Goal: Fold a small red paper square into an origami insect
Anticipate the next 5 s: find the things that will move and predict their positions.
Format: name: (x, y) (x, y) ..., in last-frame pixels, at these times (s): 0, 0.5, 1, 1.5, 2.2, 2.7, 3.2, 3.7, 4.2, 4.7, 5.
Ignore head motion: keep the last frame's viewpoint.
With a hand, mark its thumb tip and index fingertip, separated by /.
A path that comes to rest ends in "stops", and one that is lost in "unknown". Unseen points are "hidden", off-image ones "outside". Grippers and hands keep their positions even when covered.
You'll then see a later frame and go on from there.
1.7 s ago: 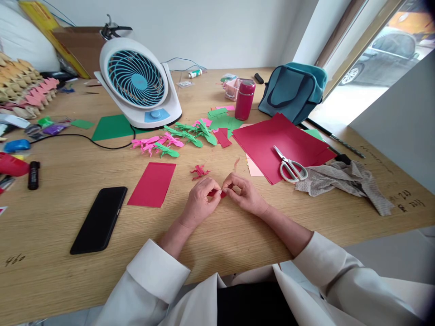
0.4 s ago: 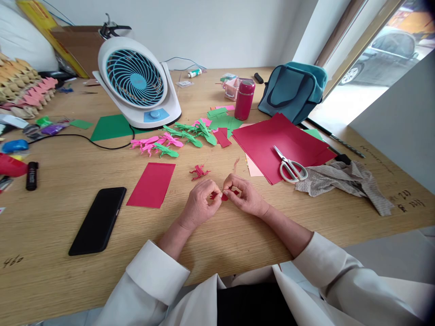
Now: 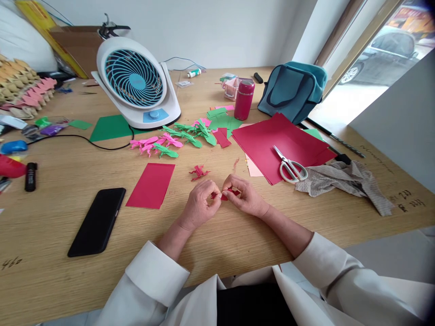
left hand: (218, 194)/(217, 200) (217, 194)/(218, 199) (218, 193)/(217, 197) (219, 191)/(218, 196) (218, 192)/(217, 196) (218, 190)/(219, 193) (220, 190)/(220, 190) (222, 191)/(220, 189) (221, 192)/(223, 185) (220, 191)/(219, 193) (219, 191)/(218, 194)

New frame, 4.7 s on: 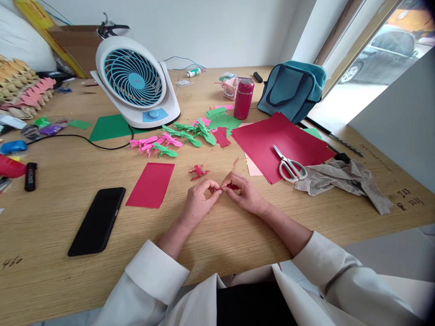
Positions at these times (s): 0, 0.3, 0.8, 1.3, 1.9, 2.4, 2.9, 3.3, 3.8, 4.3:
partly folded red paper origami: (226, 188) (225, 188) (226, 188) (226, 188) (226, 183) (222, 180) stops
left hand: (219, 190)/(218, 192) (218, 190)/(218, 193) (217, 191)/(217, 194) (217, 190)/(220, 190) (221, 187)/(221, 192) (220, 184)/(215, 189) (220, 186)/(217, 191) (221, 190)/(220, 189) (220, 188)/(220, 185) (221, 191)/(221, 181)
right hand: (223, 188)/(224, 191) (221, 189)/(224, 192) (221, 190)/(222, 192) (223, 189)/(223, 192) (221, 193)/(220, 193) (226, 188)/(225, 179) (226, 180)/(226, 168) (227, 180)/(227, 168) (225, 182)/(225, 170) (224, 186)/(222, 172)

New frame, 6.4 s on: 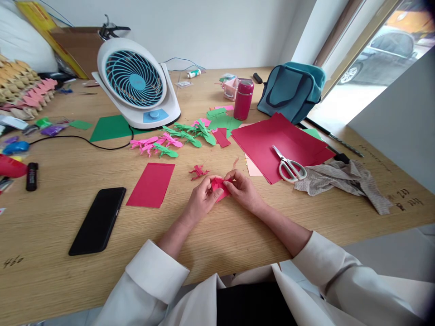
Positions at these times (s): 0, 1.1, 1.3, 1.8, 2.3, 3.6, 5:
partly folded red paper origami: (219, 187) (220, 184) (222, 185) (224, 187) (225, 189) (218, 192) (220, 200)
left hand: (223, 188)/(222, 180) (220, 190)/(223, 190) (219, 191)/(223, 193) (218, 194)/(224, 196) (218, 196)/(224, 198) (218, 185)/(224, 181) (224, 193)/(230, 192)
right hand: (223, 182)/(226, 182) (223, 182)/(226, 183) (224, 183)/(226, 183) (225, 182)/(227, 184) (230, 176)/(232, 179) (223, 188)/(224, 189) (225, 190)/(225, 191)

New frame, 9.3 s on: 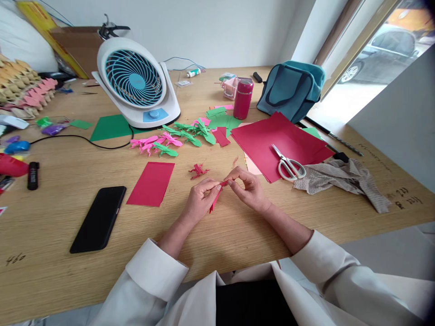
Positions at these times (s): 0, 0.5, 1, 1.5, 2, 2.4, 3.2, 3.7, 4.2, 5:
left hand: (221, 186)/(226, 189) (222, 187)/(227, 188) (221, 184)/(221, 180) (223, 188)/(220, 185) (222, 186)/(219, 186) (222, 185)/(220, 187) (219, 186)/(219, 188) (219, 183)/(220, 186) (222, 186)/(221, 187) (219, 184)/(219, 183)
right hand: (227, 183)/(226, 185) (224, 184)/(226, 186) (230, 180)/(229, 183) (225, 189)/(223, 188) (223, 194)/(219, 195) (221, 196)/(217, 198) (222, 184)/(223, 183) stops

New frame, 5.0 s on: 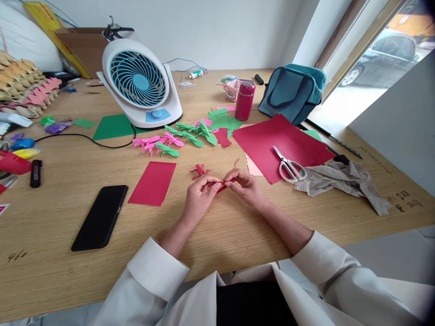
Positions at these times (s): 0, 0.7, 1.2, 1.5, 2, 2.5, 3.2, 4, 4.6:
partly folded red paper origami: (222, 187) (221, 186) (222, 186) (222, 187) (222, 189) (223, 190) (227, 182) (226, 175) (221, 181)
left hand: (221, 184)/(221, 184) (220, 182)/(220, 183) (220, 183)/(221, 184) (220, 184)/(221, 185) (221, 186)/(222, 188) (218, 185)/(220, 189) (219, 186)/(217, 189) (227, 188)/(220, 191) (217, 181)/(213, 190)
right hand: (226, 184)/(226, 183) (226, 184)/(226, 182) (227, 184)/(228, 184) (225, 183)/(227, 184) (225, 185)/(225, 188) (226, 183)/(226, 187) (229, 179)/(229, 178) (223, 184)/(222, 187) (218, 190)/(222, 194)

